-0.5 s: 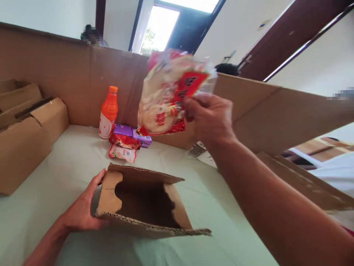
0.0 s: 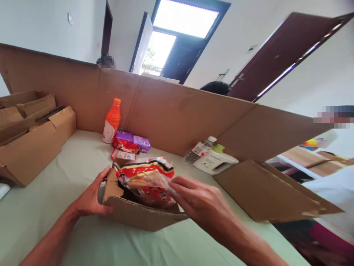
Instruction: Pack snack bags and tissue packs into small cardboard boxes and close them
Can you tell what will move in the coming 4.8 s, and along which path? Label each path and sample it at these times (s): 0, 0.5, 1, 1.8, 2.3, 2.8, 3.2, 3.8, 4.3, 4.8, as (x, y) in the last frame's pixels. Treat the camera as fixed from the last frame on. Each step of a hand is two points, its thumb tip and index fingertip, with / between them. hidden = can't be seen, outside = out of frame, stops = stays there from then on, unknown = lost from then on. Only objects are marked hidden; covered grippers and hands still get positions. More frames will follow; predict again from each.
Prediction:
small cardboard box: (141, 207) (140, 206) (140, 201) (143, 199) (144, 201) (142, 201) (140, 199) (138, 199) (118, 192) (81, 138)
large rice cracker bag: (147, 183) (123, 190) (123, 187) (148, 187) (148, 187) (148, 187) hidden hidden hidden hidden
left hand: (115, 211)/(110, 167) (114, 212)/(112, 169) (113, 209)/(111, 169) (117, 211)/(114, 169) (118, 202)/(119, 180) (117, 196)/(118, 183) (115, 196)/(112, 170) (117, 204)/(121, 188) (98, 210)/(98, 195) (80, 142)/(74, 137)
right hand: (171, 187)/(167, 195) (139, 199)/(143, 207) (141, 201)/(133, 206) (168, 176)/(158, 161) (186, 194)/(170, 186) unknown

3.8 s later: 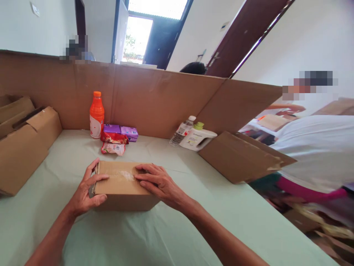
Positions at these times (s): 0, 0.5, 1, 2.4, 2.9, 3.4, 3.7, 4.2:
small cardboard box: (125, 186) (106, 184) (67, 139) (62, 128) stops
cardboard box with torn flaps: (242, 158) (242, 158) (242, 158) (242, 158) (265, 147) (257, 157) (225, 186) (176, 200)
left hand: (106, 195)/(109, 179) (89, 204)/(86, 190) (65, 143)/(58, 139) (110, 194)/(107, 181) unknown
right hand: (141, 182)/(132, 178) (136, 163)/(131, 159) (115, 187)/(110, 185) (122, 197)/(120, 189) (259, 147)/(267, 136) (266, 154)/(264, 160) (223, 186)/(216, 189) (189, 226)/(168, 212)

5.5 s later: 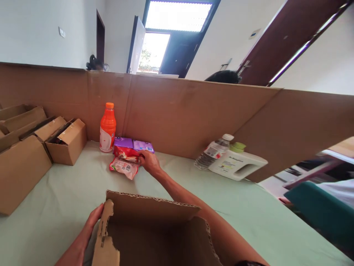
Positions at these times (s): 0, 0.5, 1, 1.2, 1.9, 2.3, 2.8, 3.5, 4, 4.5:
cardboard box with torn flaps: (152, 233) (150, 244) (148, 245) (147, 246) (149, 249) (147, 248) (144, 245) (145, 245) (151, 250) outside
red snack bag: (127, 154) (186, 197) (225, 262) (223, 260) outside (226, 265) (229, 256) (231, 254) (224, 264) hidden
left hand: outside/(100, 205) outside/(96, 201) (107, 259)/(97, 196) (108, 259)/(97, 196) (106, 264)/(97, 198) (105, 259)/(97, 198) (105, 259)/(95, 196) (105, 261)/(96, 197) outside/(97, 200) outside/(101, 203)
right hand: (141, 158)/(137, 155) (214, 210)/(208, 210) (224, 243)/(218, 243) (219, 241)/(209, 232) (201, 237)/(192, 220) (218, 241)/(213, 243) (230, 244)/(229, 251) (240, 240)/(244, 256) (209, 246)/(208, 239) unknown

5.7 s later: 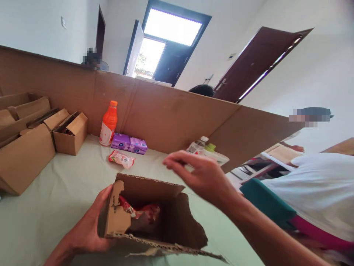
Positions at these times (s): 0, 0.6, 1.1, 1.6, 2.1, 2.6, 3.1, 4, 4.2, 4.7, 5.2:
cardboard box with torn flaps: (155, 218) (155, 216) (155, 216) (153, 219) (153, 222) (148, 216) (154, 222) (155, 222) (154, 223) (150, 232) (58, 185)
small pink snack bag: (122, 160) (121, 159) (175, 146) (149, 216) (147, 229) (144, 221) (144, 221) hidden hidden hidden hidden
left hand: (122, 242)/(115, 184) (122, 245)/(113, 184) (118, 237)/(110, 183) (118, 240)/(108, 182) (120, 241)/(111, 182) (118, 235)/(110, 182) (128, 241)/(129, 209) (116, 214)/(119, 189) (119, 217)/(118, 187) outside/(135, 217) (50, 195)/(38, 179)
right hand: (160, 163)/(160, 169) (124, 163)/(127, 161) (175, 154)/(176, 145) (176, 229)/(166, 230) (158, 216)/(151, 215) (208, 257)/(191, 229) (196, 251)/(190, 229) (193, 218)/(187, 202) (188, 238)/(179, 221) (182, 231)/(168, 215) (147, 209)/(142, 202)

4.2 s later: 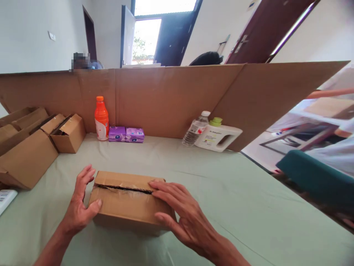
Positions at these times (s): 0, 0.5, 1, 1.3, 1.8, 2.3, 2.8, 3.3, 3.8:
cardboard box with torn flaps: (132, 201) (131, 210) (55, 179) (44, 167) stops
left hand: (98, 198)/(97, 174) (107, 235)/(113, 197) (47, 187)/(37, 176) (53, 191)/(22, 188) (61, 194)/(42, 190) (94, 237)/(96, 216) (90, 258)/(93, 235) outside/(94, 243) (91, 265)/(93, 242)
right hand: (156, 209)/(150, 196) (159, 206)/(145, 193) (138, 193)/(135, 187) (136, 201)/(134, 197) (137, 200)/(132, 196) (131, 235)/(125, 212) outside/(129, 246) outside/(132, 249) outside/(131, 247)

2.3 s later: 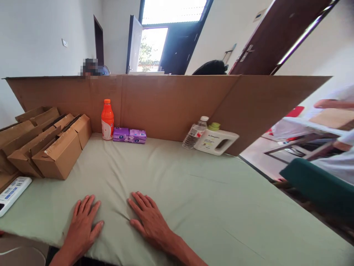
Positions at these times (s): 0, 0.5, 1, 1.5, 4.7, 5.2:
cardboard box with torn flaps: (59, 154) (59, 154) (59, 154) (59, 154) (125, 200) (132, 200)
red snack bag: hidden hidden hidden hidden (108, 187) (116, 192)
small pink snack bag: hidden hidden hidden hidden (110, 201) (124, 206)
left hand: (99, 220)/(101, 204) (95, 236)/(98, 218) (97, 244)/(99, 224) (96, 242)/(98, 223) (99, 207)/(91, 174) (101, 208)/(96, 176)
right hand: (132, 221)/(127, 202) (139, 253)/(130, 230) (140, 253)/(132, 233) (140, 251)/(132, 231) (114, 200)/(117, 208) (127, 192)/(128, 199)

